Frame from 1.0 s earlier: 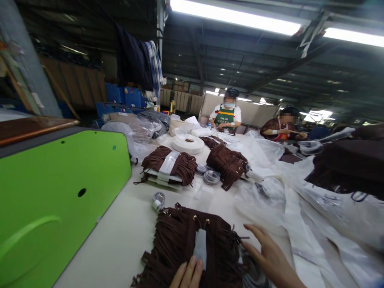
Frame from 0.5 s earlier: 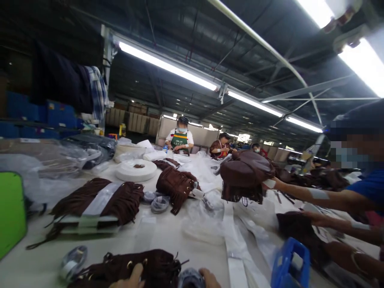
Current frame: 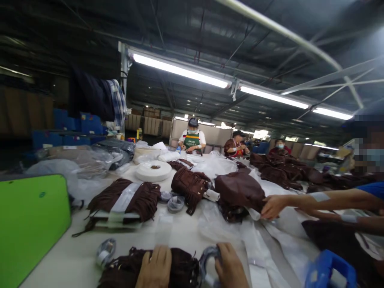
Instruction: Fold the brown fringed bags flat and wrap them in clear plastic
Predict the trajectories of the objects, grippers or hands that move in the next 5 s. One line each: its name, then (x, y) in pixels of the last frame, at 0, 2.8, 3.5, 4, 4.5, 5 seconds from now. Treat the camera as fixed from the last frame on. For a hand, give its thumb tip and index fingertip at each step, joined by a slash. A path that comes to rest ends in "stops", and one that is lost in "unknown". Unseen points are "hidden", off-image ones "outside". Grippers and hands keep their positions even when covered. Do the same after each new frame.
brown fringed bag: (150, 270) (149, 268) (153, 271) (152, 281) (147, 276) (146, 286)
coiled strap in plastic: (209, 264) (176, 258) hidden hidden hidden hidden
clear plastic wrapping strip: (163, 230) (163, 230) (163, 230) (163, 230) (169, 224) (166, 230)
left hand: (161, 263)/(171, 249) (170, 257)/(177, 252) (167, 268)/(178, 255) (167, 269)/(179, 253) (172, 270)/(180, 256) (169, 271)/(178, 246)
right hand: (224, 261)/(215, 248) (166, 266)/(157, 282) (175, 246)/(167, 254) outside (165, 231)/(167, 229) (178, 243)/(173, 254)

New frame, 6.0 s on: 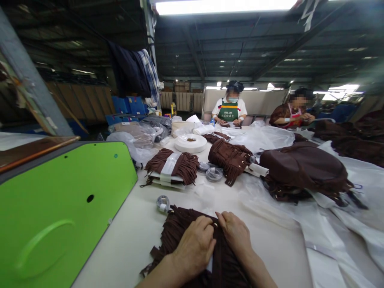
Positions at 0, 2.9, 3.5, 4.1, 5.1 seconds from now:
brown fringed bag: (195, 246) (200, 266) (205, 252) (209, 251) (206, 249)
clear plastic wrapping strip: (210, 258) (202, 260) (209, 254) (211, 249) (215, 246)
left hand: (211, 238)/(215, 233) outside outside outside outside
right hand: (219, 216)/(219, 221) outside outside outside outside

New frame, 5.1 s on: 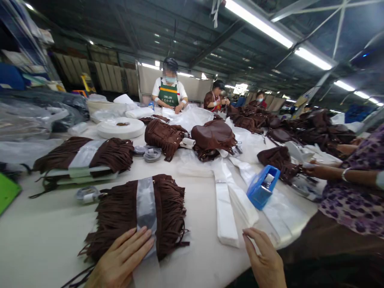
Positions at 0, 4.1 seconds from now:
brown fringed bag: (141, 218) (149, 217)
left hand: (134, 258)/(156, 243) (141, 242)/(153, 233)
right hand: (247, 240)/(244, 233) outside

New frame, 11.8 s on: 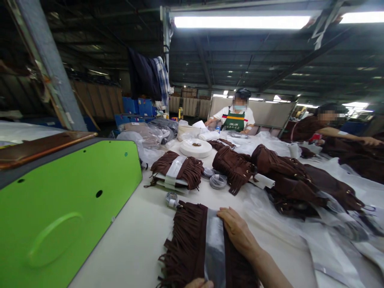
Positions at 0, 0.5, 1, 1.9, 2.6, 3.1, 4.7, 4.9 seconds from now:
brown fringed bag: (207, 248) (206, 249) (207, 266) (210, 264) (210, 264) (212, 265) (212, 262) (208, 263)
clear plastic wrapping strip: (215, 248) (215, 249) (216, 261) (213, 273) (213, 263) (214, 264) (216, 263) (212, 268)
right hand: (223, 217)/(213, 216) (226, 222)/(216, 218) (214, 226)/(209, 213) outside outside outside unknown

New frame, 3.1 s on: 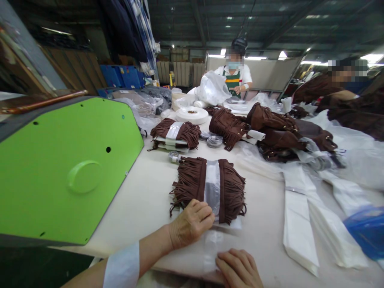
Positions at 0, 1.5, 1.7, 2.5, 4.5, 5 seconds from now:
clear plastic wrapping strip: (212, 190) (213, 188) (210, 189) (211, 181) hidden hidden
left hand: (212, 221)/(214, 219) (206, 230)/(215, 220) (208, 227)/(215, 216) (209, 216)/(214, 207) unknown

